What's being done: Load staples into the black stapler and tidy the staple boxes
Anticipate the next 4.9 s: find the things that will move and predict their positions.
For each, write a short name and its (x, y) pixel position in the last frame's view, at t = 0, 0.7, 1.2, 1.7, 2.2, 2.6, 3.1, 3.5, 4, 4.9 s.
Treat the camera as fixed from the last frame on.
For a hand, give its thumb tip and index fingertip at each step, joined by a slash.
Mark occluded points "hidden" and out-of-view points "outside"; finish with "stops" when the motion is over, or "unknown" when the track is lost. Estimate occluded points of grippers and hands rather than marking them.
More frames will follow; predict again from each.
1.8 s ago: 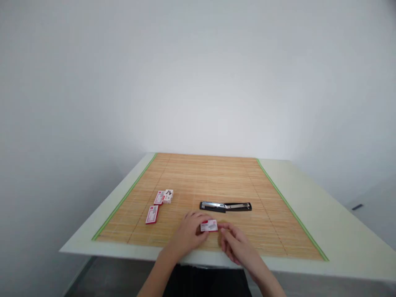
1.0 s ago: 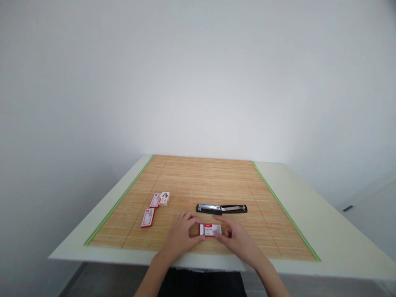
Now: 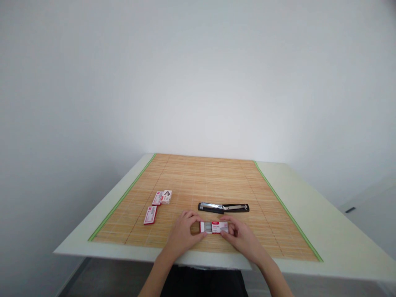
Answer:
black stapler: (223, 207) (223, 207) (223, 207) (223, 207) (223, 208) (223, 219) (221, 219) (222, 220) (226, 218) (218, 214)
red and white sliding staple box: (215, 227) (206, 228) (213, 228) (216, 230) stops
strip of staples: hidden hidden (217, 224) (215, 225) (215, 225) (211, 217) (212, 218) (209, 217) hidden hidden
left hand: (205, 234)/(204, 224) (205, 235)/(205, 224) (205, 234)/(204, 225) (215, 244)/(214, 224) (207, 214)/(205, 205) (210, 225)/(208, 217) (210, 224)/(208, 217) (210, 224)/(208, 217) (210, 224)/(208, 216) (203, 217)/(204, 205)
right hand: (222, 231)/(221, 220) (212, 224)/(210, 226) (226, 228)/(225, 227) (224, 236)/(221, 226) (217, 228)/(214, 224) (215, 219)/(213, 218) (221, 218)/(219, 220) (218, 223)/(214, 220) (247, 217)/(243, 209) (222, 216)/(221, 214)

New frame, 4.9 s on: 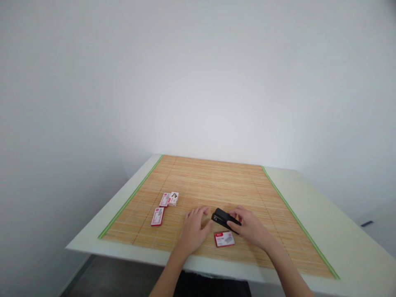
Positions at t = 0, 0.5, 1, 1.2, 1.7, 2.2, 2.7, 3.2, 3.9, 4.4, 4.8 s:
black stapler: (226, 219) (235, 219) (231, 222) (226, 222) stops
red and white sliding staple box: (224, 238) (226, 238) (218, 229) (224, 228) (233, 234) stops
red staple box with white label: (165, 200) (165, 200) (165, 200) (165, 200) (166, 201) (167, 192) (216, 225) (220, 228) (226, 231) stops
red staple box with white label: (158, 216) (158, 216) (158, 216) (158, 216) (158, 216) (158, 216) (158, 216) (158, 216) (159, 214) (185, 212) (215, 226)
left hand: (211, 222)/(211, 209) (227, 244)/(232, 230) (216, 244)/(212, 223) (220, 243)/(218, 222) (176, 202)/(175, 194) (174, 196)/(170, 187) (223, 246)/(215, 213) (220, 247)/(218, 223) (166, 221)/(165, 199) (187, 220)/(186, 203) (216, 241)/(217, 219)
right hand: (230, 223)/(229, 220) (236, 220)/(236, 221) (236, 223)/(232, 226) (229, 224)/(226, 228) (240, 222)/(232, 218) (237, 223)/(231, 220) (234, 224)/(228, 222) (231, 226)/(228, 232) (233, 225)/(229, 223) stops

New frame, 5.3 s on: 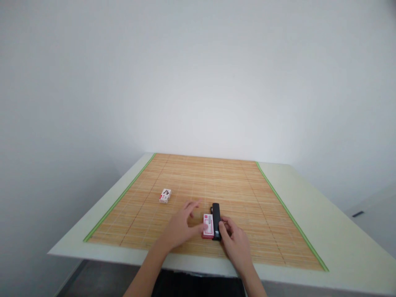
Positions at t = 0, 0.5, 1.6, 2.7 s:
black stapler: (216, 221) (216, 221) (216, 221) (269, 220)
red and white sliding staple box: (208, 238) (208, 238) (209, 241) (274, 241)
red staple box with white label: (208, 235) (208, 235) (209, 238) (269, 237)
red staple box with white label: (208, 225) (208, 225) (208, 227) (262, 224)
small white printed staple box: (165, 196) (174, 197) (207, 209) (254, 208)
left hand: (202, 223)/(201, 201) (174, 192)/(173, 193) (200, 211)/(199, 205) (262, 228)/(260, 208)
right hand: (222, 222)/(219, 221) (227, 221)/(226, 213) (213, 242)/(219, 218) (269, 239)/(267, 220)

